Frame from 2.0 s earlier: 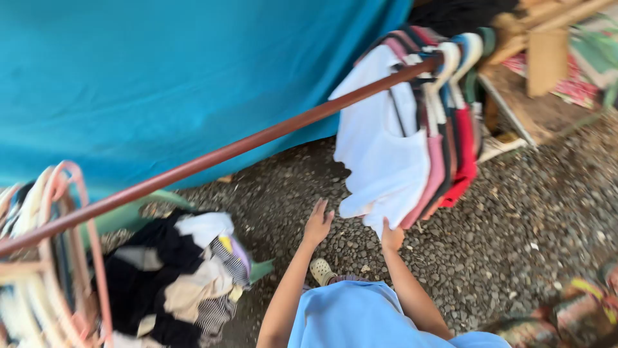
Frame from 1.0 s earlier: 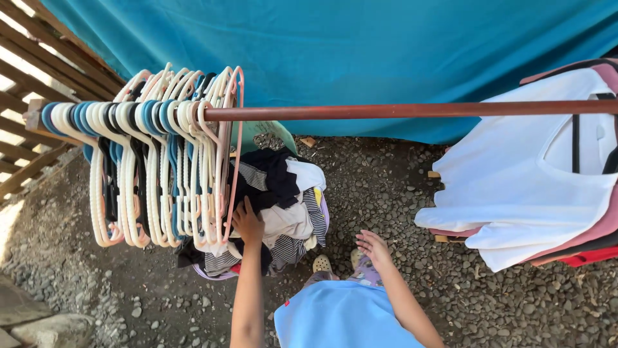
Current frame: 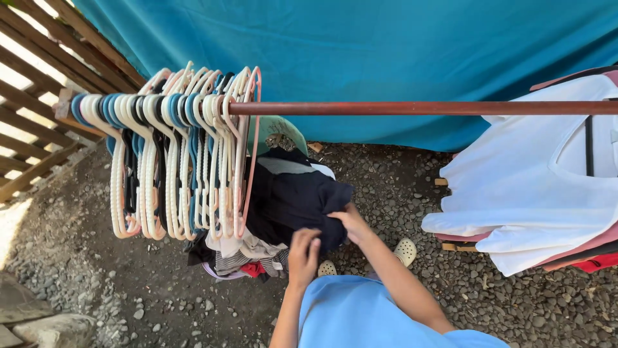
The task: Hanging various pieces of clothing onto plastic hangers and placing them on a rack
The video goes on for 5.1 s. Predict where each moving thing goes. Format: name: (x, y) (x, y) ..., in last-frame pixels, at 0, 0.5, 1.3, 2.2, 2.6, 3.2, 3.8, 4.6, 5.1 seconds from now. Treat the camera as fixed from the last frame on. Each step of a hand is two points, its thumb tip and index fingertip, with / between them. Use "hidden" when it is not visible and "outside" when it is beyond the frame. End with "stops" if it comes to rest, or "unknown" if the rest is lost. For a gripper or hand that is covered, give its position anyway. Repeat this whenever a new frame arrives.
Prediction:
dark navy garment with striped panel: (297, 201) (340, 195) (343, 193) (339, 198) (342, 200) (344, 195) (353, 198) (377, 205) (379, 212)
left hand: (316, 240)/(319, 233) (299, 219)/(283, 213) (367, 236)/(334, 207) (346, 209)/(347, 204) (350, 216)/(345, 208) (352, 221)/(345, 215) (327, 210)/(336, 212) (358, 216)/(357, 222) (327, 204)/(335, 218)
right hand: (325, 216)/(325, 204) (377, 200)/(382, 176) (371, 192)/(367, 182) (364, 211)/(367, 205) (360, 221)/(367, 220) (383, 214)/(380, 218) (410, 205)/(408, 208) (430, 204)/(422, 204) (447, 210)/(444, 212)

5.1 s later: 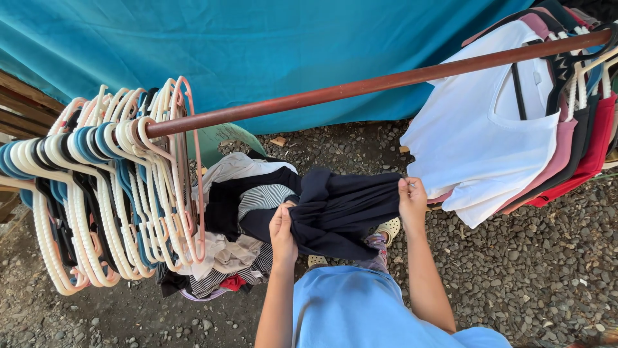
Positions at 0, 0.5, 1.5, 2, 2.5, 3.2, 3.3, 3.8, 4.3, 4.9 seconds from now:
dark navy garment with striped panel: (317, 211) (298, 208) (303, 216) (319, 218) (329, 215) (329, 219) (332, 215) (337, 212) (352, 219) (337, 210)
left hand: (283, 206)/(294, 217) (299, 204)/(311, 216) (340, 214)/(336, 204) (325, 214)/(320, 212) (302, 207)/(301, 208) (318, 204)/(316, 205) (304, 201)/(303, 204) (285, 197)/(284, 201) (345, 218)/(339, 200) (286, 210)/(277, 212)
right hand: (404, 181)/(403, 184) (330, 216)/(330, 211) (349, 205)/(349, 209) (376, 194)/(374, 198) (392, 184)/(390, 188) (351, 203)/(350, 207) (357, 201)/(357, 205) (373, 198)/(372, 202) (377, 190)/(373, 197) (421, 186)/(417, 191)

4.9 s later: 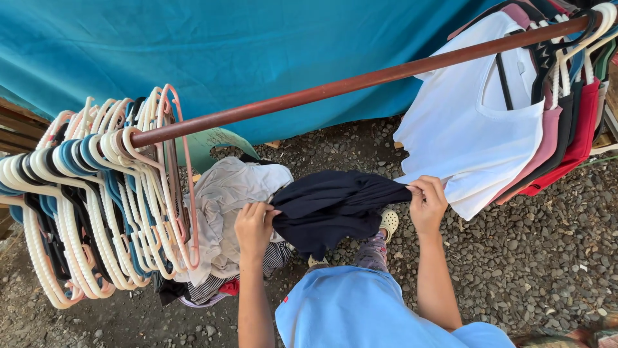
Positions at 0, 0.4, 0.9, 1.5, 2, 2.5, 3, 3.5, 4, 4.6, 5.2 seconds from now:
dark navy garment with striped panel: (330, 208) (335, 206) (344, 218) (324, 208) (331, 206) (319, 212) (320, 212) (331, 219) (322, 202) (323, 212) (336, 197)
left hand: (279, 211)/(271, 213) (301, 213)/(294, 211) (337, 208)/(331, 210) (298, 196)/(302, 202) (290, 190)/(296, 197) (296, 191)/(302, 199) (256, 194)/(263, 199) (327, 201)/(326, 194) (303, 194)/(300, 197) (287, 189)/(285, 193) (329, 221)/(325, 221)
right hand: (412, 179)/(408, 185) (364, 184)/(363, 190) (361, 191)/(361, 197) (395, 186)/(394, 191) (404, 183)/(402, 184) (331, 213)/(330, 211) (354, 200)/(356, 203) (340, 201)/(341, 204) (365, 192)/(365, 196) (347, 196)/(346, 199) (363, 175)/(362, 178)

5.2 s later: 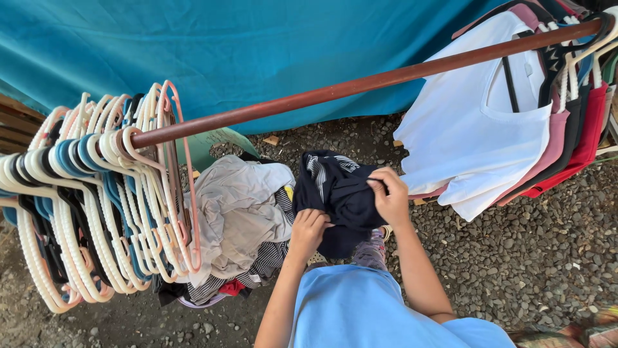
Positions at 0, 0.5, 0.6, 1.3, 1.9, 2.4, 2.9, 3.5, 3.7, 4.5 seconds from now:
dark navy garment with striped panel: (340, 198) (348, 199) (348, 199) (334, 215) (327, 193) (333, 205) (322, 209) (345, 210) (349, 208) (340, 205)
left hand: (332, 222)/(328, 222) (296, 229)/(291, 231) (309, 233)/(302, 233) (310, 199)/(313, 204) (262, 189)/(275, 188) (278, 189)/(289, 182) (287, 185)/(299, 176) (310, 188)/(294, 174) (342, 211)/(335, 196) (317, 193)/(326, 205)
right hand: (369, 177)/(367, 179) (404, 162)/(402, 165) (385, 171)/(383, 174) (384, 182)/(380, 186) (410, 186)/(408, 189) (391, 195)/(391, 194) (346, 202)/(346, 201) (393, 188)/(387, 192) (391, 191)/(385, 196) (358, 197)/(357, 194)

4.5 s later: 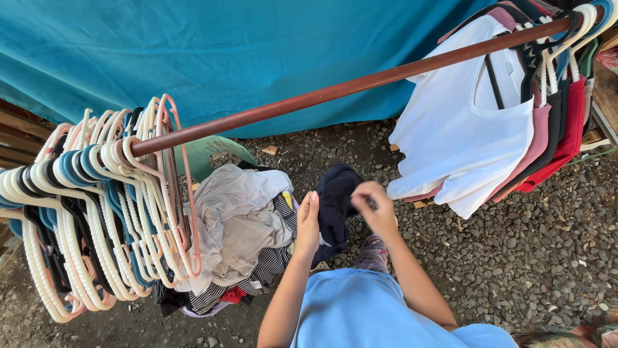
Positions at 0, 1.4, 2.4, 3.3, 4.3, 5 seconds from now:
dark navy garment with striped panel: (336, 205) (351, 211) (335, 218) (371, 188) (348, 196) (326, 192)
left hand: (313, 195)/(322, 205) (344, 206)/(347, 205) (299, 195)/(314, 197) (362, 203)/(367, 196) (355, 206)/(350, 209) (350, 200)/(343, 212)
right hand: (352, 195)/(351, 193) (356, 199)/(360, 214) (371, 198)/(366, 199) (402, 172)/(400, 174) (371, 184)/(366, 177) (342, 218)/(350, 209)

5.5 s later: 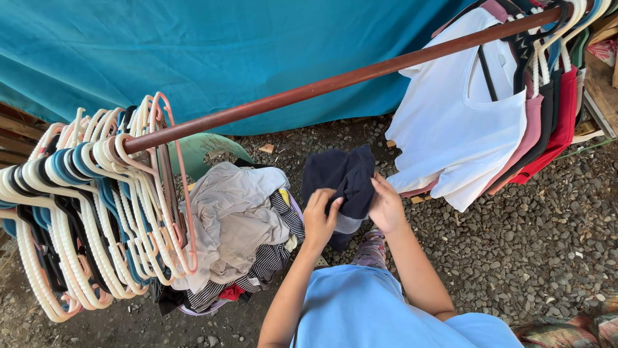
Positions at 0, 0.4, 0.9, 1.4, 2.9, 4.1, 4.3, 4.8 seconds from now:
dark navy garment with striped panel: (341, 189) (348, 206) (329, 215) (349, 203) (353, 204) (327, 215) (323, 227) (316, 249)
left hand: (340, 198)/(338, 196) (324, 192)/(332, 201) (308, 187)/(317, 183) (349, 210)/(341, 201) (353, 209)/(343, 193) (323, 181)/(327, 190) (336, 201)/(329, 210) (308, 254)/(286, 249)
right hand: (371, 179)/(365, 174) (374, 174)/(373, 179) (344, 201)/(343, 206) (375, 187)/(363, 196) (379, 180)/(373, 187) (349, 216)/(342, 213) (346, 204)/(344, 208) (324, 238)/(305, 224)

